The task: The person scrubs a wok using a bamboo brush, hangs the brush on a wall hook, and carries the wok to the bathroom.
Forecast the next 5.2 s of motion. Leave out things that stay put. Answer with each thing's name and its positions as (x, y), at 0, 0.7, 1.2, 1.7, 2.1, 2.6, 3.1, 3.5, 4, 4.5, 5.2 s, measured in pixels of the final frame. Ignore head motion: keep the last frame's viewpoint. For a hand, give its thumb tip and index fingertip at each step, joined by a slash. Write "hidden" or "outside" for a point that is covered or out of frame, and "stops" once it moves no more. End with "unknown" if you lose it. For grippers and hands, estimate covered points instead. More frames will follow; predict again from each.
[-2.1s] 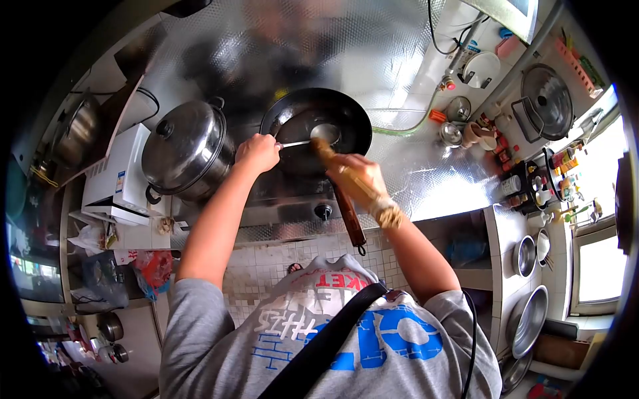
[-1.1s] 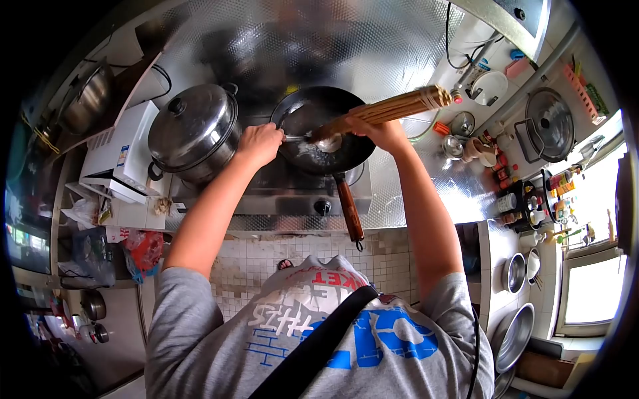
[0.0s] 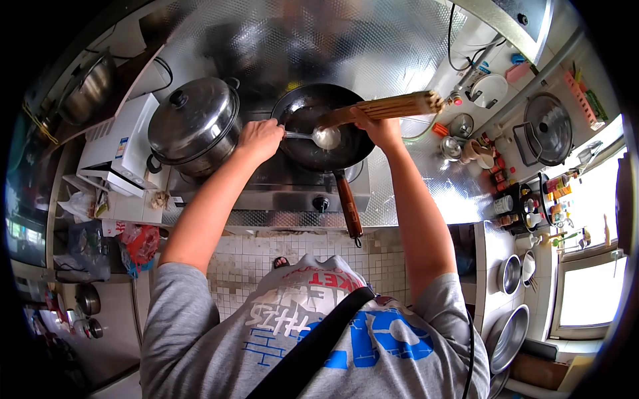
bamboo brush: (379, 110) (397, 126) (392, 124) (387, 102) (387, 102) (381, 109) (385, 107) (377, 115) (398, 144) (351, 176) (388, 152)
right hand: (354, 112)/(359, 110) (379, 124)/(382, 126) (373, 124)/(376, 125) (364, 103)/(369, 102) (372, 106)/(375, 106) (362, 113)/(363, 113) (366, 111)/(370, 111) (353, 120)/(357, 117) (372, 135)/(377, 128) (334, 165)/(335, 150) (367, 141)/(371, 135)

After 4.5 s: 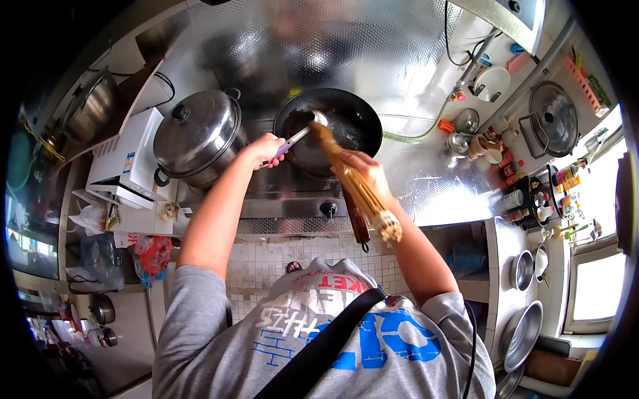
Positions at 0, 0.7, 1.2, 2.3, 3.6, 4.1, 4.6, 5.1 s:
bamboo brush: (354, 182) (391, 155) (366, 176) (391, 165) (393, 154) (402, 145) (390, 152) (371, 179)
left hand: (284, 138)/(285, 153) (289, 148)/(281, 146) (292, 150)/(286, 145) (275, 148)/(275, 144) (265, 145)/(268, 139) (263, 149)/(265, 143) (263, 151)/(267, 144) (281, 157)/(277, 159)
right hand: (336, 172)/(337, 157) (369, 146)/(373, 139) (341, 169)/(346, 156) (367, 156)/(374, 142) (377, 146)/(380, 137) (388, 136)/(387, 133) (376, 147)/(377, 141) (355, 170)/(361, 157)

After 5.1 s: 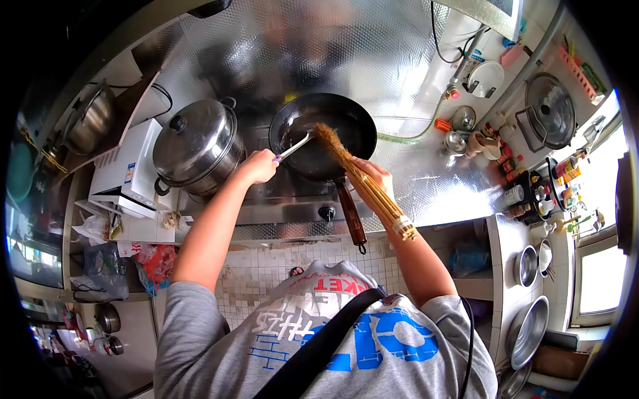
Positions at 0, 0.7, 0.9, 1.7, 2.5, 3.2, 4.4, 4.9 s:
metal ladle with purple handle: (294, 149) (293, 140) (301, 134) (292, 141) (289, 149) (291, 151) (292, 156) (286, 150)
bamboo brush: (364, 181) (346, 189) (339, 198) (373, 157) (383, 160) (385, 149) (385, 138) (399, 139)
left hand: (277, 163)/(273, 165) (275, 154)/(276, 153) (275, 153)/(276, 152) (275, 156)/(269, 167) (265, 167)/(263, 164) (261, 165)/(263, 157) (260, 170)/(263, 161) (260, 169)/(260, 162)
right hand: (348, 173)/(353, 160) (326, 179)/(328, 167) (317, 188)/(319, 175) (353, 152)/(357, 145) (362, 156)/(367, 147) (365, 143)/(366, 140) (381, 132)/(377, 133) (395, 133)/(393, 135)

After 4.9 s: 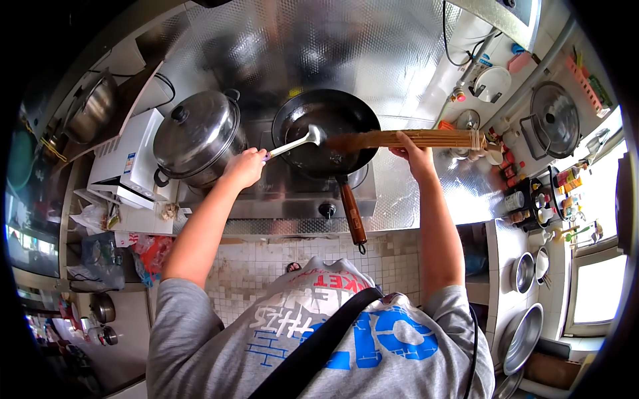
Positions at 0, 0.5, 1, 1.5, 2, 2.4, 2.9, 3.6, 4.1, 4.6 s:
metal ladle with purple handle: (290, 146) (294, 141) (296, 136) (296, 139) (291, 139) (289, 143) (296, 146) (303, 153) (297, 147) (294, 149)
bamboo brush: (404, 140) (376, 165) (367, 178) (403, 152) (386, 168) (389, 161) (384, 156) (410, 142) (400, 141) (404, 133)
left hand: (262, 163)/(262, 157) (274, 155)/(272, 155) (275, 152)/(275, 150) (273, 155)/(272, 153) (266, 154)/(265, 153) (264, 155)/(264, 149) (265, 158)/(267, 150) (268, 168)/(271, 159) (267, 164)/(269, 155) (262, 162)/(265, 151)
right hand: (400, 134)/(398, 135) (358, 157)/(363, 147) (343, 169)/(349, 154) (383, 144)/(387, 139) (364, 159)/(370, 148) (368, 155)/(374, 144) (362, 149)/(366, 141) (402, 135)/(400, 136) (395, 133)/(393, 135) (396, 126)/(396, 127)

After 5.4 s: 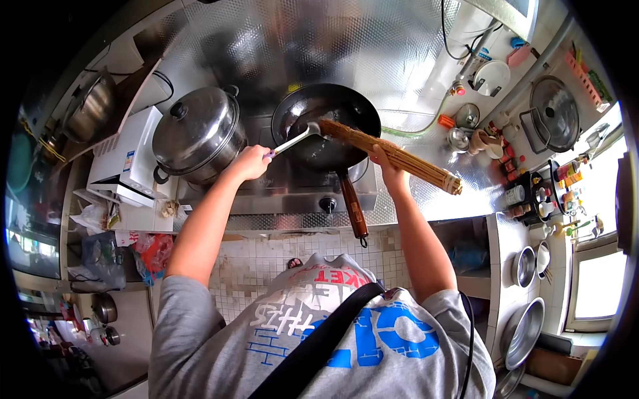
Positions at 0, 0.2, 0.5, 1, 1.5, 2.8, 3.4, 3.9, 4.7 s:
metal ladle with purple handle: (292, 142) (289, 143) (294, 143) (295, 142) (292, 134) (304, 133) (303, 138) stops
bamboo brush: (389, 155) (382, 152) (386, 141) (402, 137) (387, 154) (368, 155) (366, 167) (388, 117) (384, 120)
left hand: (270, 160)/(271, 155) (270, 158)/(270, 154) (264, 158)/(265, 150) (263, 162)/(265, 151) (271, 148)/(270, 149) (286, 144)/(284, 144) (283, 149)/(279, 150) (284, 146)/(284, 144) (280, 149)/(279, 147)
right hand: (374, 147)/(375, 142) (368, 146)/(367, 140) (370, 136)/(370, 133) (402, 131)/(398, 133) (364, 148)/(366, 141) (341, 150)/(347, 144) (342, 162)/(345, 151) (365, 117)/(370, 112) (356, 127)/(360, 126)

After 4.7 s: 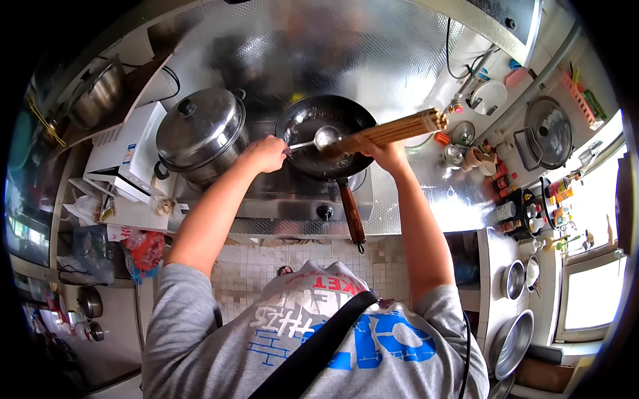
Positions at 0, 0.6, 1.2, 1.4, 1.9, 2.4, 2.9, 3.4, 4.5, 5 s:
metal ladle with purple handle: (305, 145) (289, 117) (296, 111) (318, 119) (510, 218) (522, 282) (516, 276) (511, 271) stops
bamboo brush: (385, 134) (391, 155) (381, 148) (381, 148) (381, 148) (381, 148) (381, 148) (381, 148) (378, 144) (377, 134)
left hand: (283, 155)/(283, 153) (265, 138)/(270, 123) (271, 142)/(277, 125) (273, 140)/(291, 124) (484, 225)/(486, 215) (512, 270)/(518, 269) (509, 261)/(510, 261) (519, 250)/(527, 242) (352, 213)/(346, 216) (313, 214)/(306, 212)
right hand: (360, 138)/(363, 137) (378, 147)/(379, 146) (389, 165)/(385, 168) (409, 181)/(402, 183) (492, 269)/(486, 269) (500, 332)/(497, 330) (512, 321)/(509, 319) (514, 284)/(510, 282) (396, 145)/(397, 141) (383, 132)/(382, 125)

